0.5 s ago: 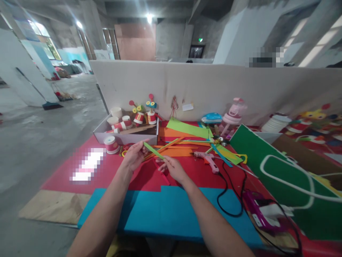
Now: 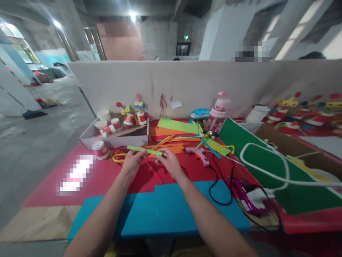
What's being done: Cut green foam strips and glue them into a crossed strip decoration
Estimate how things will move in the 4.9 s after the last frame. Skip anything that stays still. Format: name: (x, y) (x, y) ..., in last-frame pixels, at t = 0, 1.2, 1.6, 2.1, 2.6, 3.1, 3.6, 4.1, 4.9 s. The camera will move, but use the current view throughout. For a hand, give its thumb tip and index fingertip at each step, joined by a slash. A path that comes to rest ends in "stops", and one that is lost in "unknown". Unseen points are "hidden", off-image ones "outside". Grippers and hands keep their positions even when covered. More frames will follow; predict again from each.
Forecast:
short green foam strip: (145, 150) (140, 153) (144, 151) (147, 151) (148, 152) (151, 154) (161, 149) (170, 147) (163, 147)
scissors with red and yellow handles: (122, 156) (122, 156) (122, 156) (122, 156) (122, 156) (122, 156) (128, 154) (128, 157) (153, 191)
left hand: (146, 150)/(144, 151) (155, 156)/(153, 155) (144, 149)/(145, 150) (137, 147)/(138, 146) (138, 149)/(138, 148) (153, 155)/(153, 154) (124, 153)/(129, 148) (124, 168)/(122, 165) (157, 197)/(166, 188)
right hand: (157, 155)/(157, 153) (156, 156)/(157, 157) (159, 155)/(160, 157) (162, 154)/(163, 156) (163, 153)/(165, 155) (159, 155)/(154, 149) (164, 149)/(160, 153) (170, 146)/(167, 148) (170, 149)/(165, 140)

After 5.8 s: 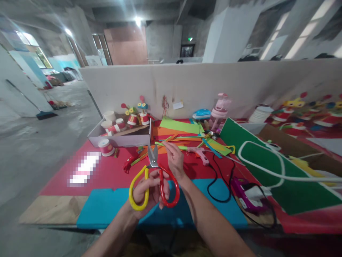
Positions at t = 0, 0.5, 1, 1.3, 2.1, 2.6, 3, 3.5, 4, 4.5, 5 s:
short green foam strip: (161, 144) (159, 146) (162, 144) (163, 146) (166, 145) (154, 147) (162, 147) (157, 159) (141, 150) (145, 158) hidden
scissors with red and yellow handles: (154, 173) (147, 172) (132, 163) (121, 160) stops
red foam strip: (154, 170) (154, 170) (154, 170) (154, 170) (154, 170) (154, 170) (154, 170) (154, 170) (162, 162) (168, 156) (173, 151)
red foam strip: (167, 170) (167, 170) (167, 170) (167, 170) (167, 170) (167, 170) (167, 170) (167, 170) (167, 170) (172, 160) (176, 152)
long green foam strip: (143, 157) (143, 157) (143, 157) (143, 157) (143, 157) (143, 157) (143, 157) (143, 157) (158, 152) (160, 146) (147, 148)
long orange foam strip: (159, 145) (159, 145) (159, 145) (159, 145) (159, 145) (159, 145) (159, 145) (159, 145) (159, 145) (162, 138) (172, 137)
left hand: (159, 179)/(167, 174) (152, 173)/(158, 177) (143, 168)/(142, 174) (117, 164)/(114, 161) (118, 166)/(116, 164) (138, 149)/(140, 147) (158, 154)/(160, 149) (156, 153)/(156, 156) (141, 142)/(145, 143) (150, 150)/(150, 153) unknown
right hand: (169, 148)/(162, 142) (167, 149)/(159, 145) (168, 147)/(163, 141) (167, 146)/(165, 145) (168, 146)/(166, 147) (163, 150)/(161, 149) (160, 150)/(159, 153) (156, 154)/(153, 161) (156, 165)/(156, 165) (162, 153)/(165, 151) (170, 153)/(173, 150)

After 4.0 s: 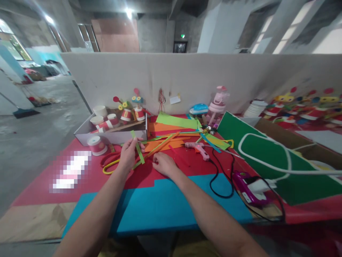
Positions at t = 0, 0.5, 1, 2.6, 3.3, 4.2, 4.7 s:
short green foam strip: (138, 147) (142, 156) hidden (164, 134) (160, 141) (142, 151) (141, 153)
red foam strip: (166, 158) (171, 151) (174, 146) (181, 140) (182, 142) (160, 158) (166, 163)
red foam strip: (181, 157) (177, 152) (175, 148) (175, 141) (175, 143) (157, 158) (155, 163)
long green foam strip: (157, 148) (160, 141) (147, 143) stops
long orange foam strip: (165, 143) (160, 133) (169, 133) stops
left hand: (137, 138)/(142, 139) (147, 147)/(147, 150) unknown
right hand: (154, 163)/(154, 162) (160, 149)/(163, 147) (169, 149)/(171, 147) (174, 141)/(175, 142) (171, 141)/(172, 144) (157, 145)/(154, 149) (161, 143)/(159, 151)

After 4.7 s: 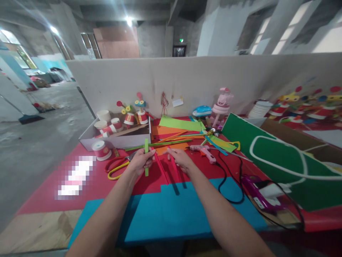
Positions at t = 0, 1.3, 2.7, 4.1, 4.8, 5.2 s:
short green foam strip: (146, 157) (146, 157) (171, 158) (170, 160) (162, 164) (157, 157)
red foam strip: (175, 168) (161, 156) (177, 165) (176, 166) (172, 160) (169, 156)
red foam strip: (161, 168) (154, 152) hidden hidden hidden hidden
left hand: (157, 150)/(153, 153) (159, 154)/(154, 153) (133, 143)/(133, 142) (126, 148)/(129, 145) (168, 156)/(165, 154) (162, 150)/(160, 152)
right hand: (167, 147)/(164, 154) (158, 157)/(158, 158) (174, 141)/(173, 147) (171, 143)/(171, 148) unknown

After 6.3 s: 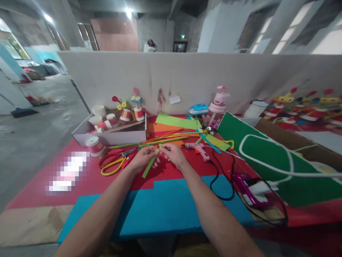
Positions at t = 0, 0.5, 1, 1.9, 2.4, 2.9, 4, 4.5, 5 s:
short green foam strip: (151, 161) (147, 163) (144, 159) (149, 163) (149, 164) (147, 161) stops
pink hot glue gun: (198, 149) (198, 149) (198, 149) (192, 141) (189, 137) (180, 138) (172, 142) (169, 145) (170, 145)
red foam strip: (165, 152) (162, 151) (164, 145) (167, 174) stops
wide orange foam piece: (177, 143) (177, 143) (177, 143) (177, 143) (164, 145) (161, 144) (161, 130) stops
left hand: (160, 152)/(157, 153) (159, 150)/(156, 154) (151, 144)/(149, 148) (157, 150)/(155, 150) (157, 151)/(153, 152) (154, 149)/(150, 149) stops
right hand: (160, 147)/(160, 151) (159, 151)/(160, 152) (170, 144)/(169, 145) unknown

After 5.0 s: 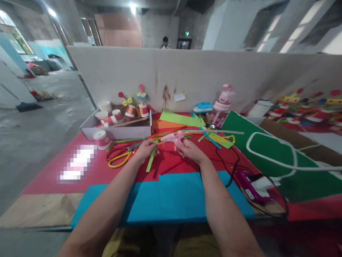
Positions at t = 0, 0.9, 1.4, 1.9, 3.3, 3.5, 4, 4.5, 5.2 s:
short green foam strip: (152, 156) (152, 156) (152, 156) (152, 156) (151, 156) (152, 155) (148, 150) (151, 153) (155, 157)
pink hot glue gun: (176, 139) (176, 139) (176, 139) (176, 139) (196, 146) stops
red foam strip: (173, 167) (173, 167) (173, 167) (173, 167) (173, 167) (173, 167) (165, 145) (165, 139) (167, 141)
left hand: (160, 144)/(156, 146) (159, 145)/(156, 146) (159, 146)/(157, 146) (160, 146)/(157, 146) (159, 143)/(155, 145) (158, 143)/(155, 145) (154, 137)/(152, 138) (160, 140)/(156, 142) (166, 144)/(162, 144)
right hand: (176, 143)/(176, 149) (175, 143)/(176, 149) (175, 143)/(176, 149) (175, 143)/(176, 149) (195, 141)/(199, 144) (173, 159)/(173, 159) (166, 149)/(169, 148) (168, 137)/(166, 142) (165, 141)/(167, 144)

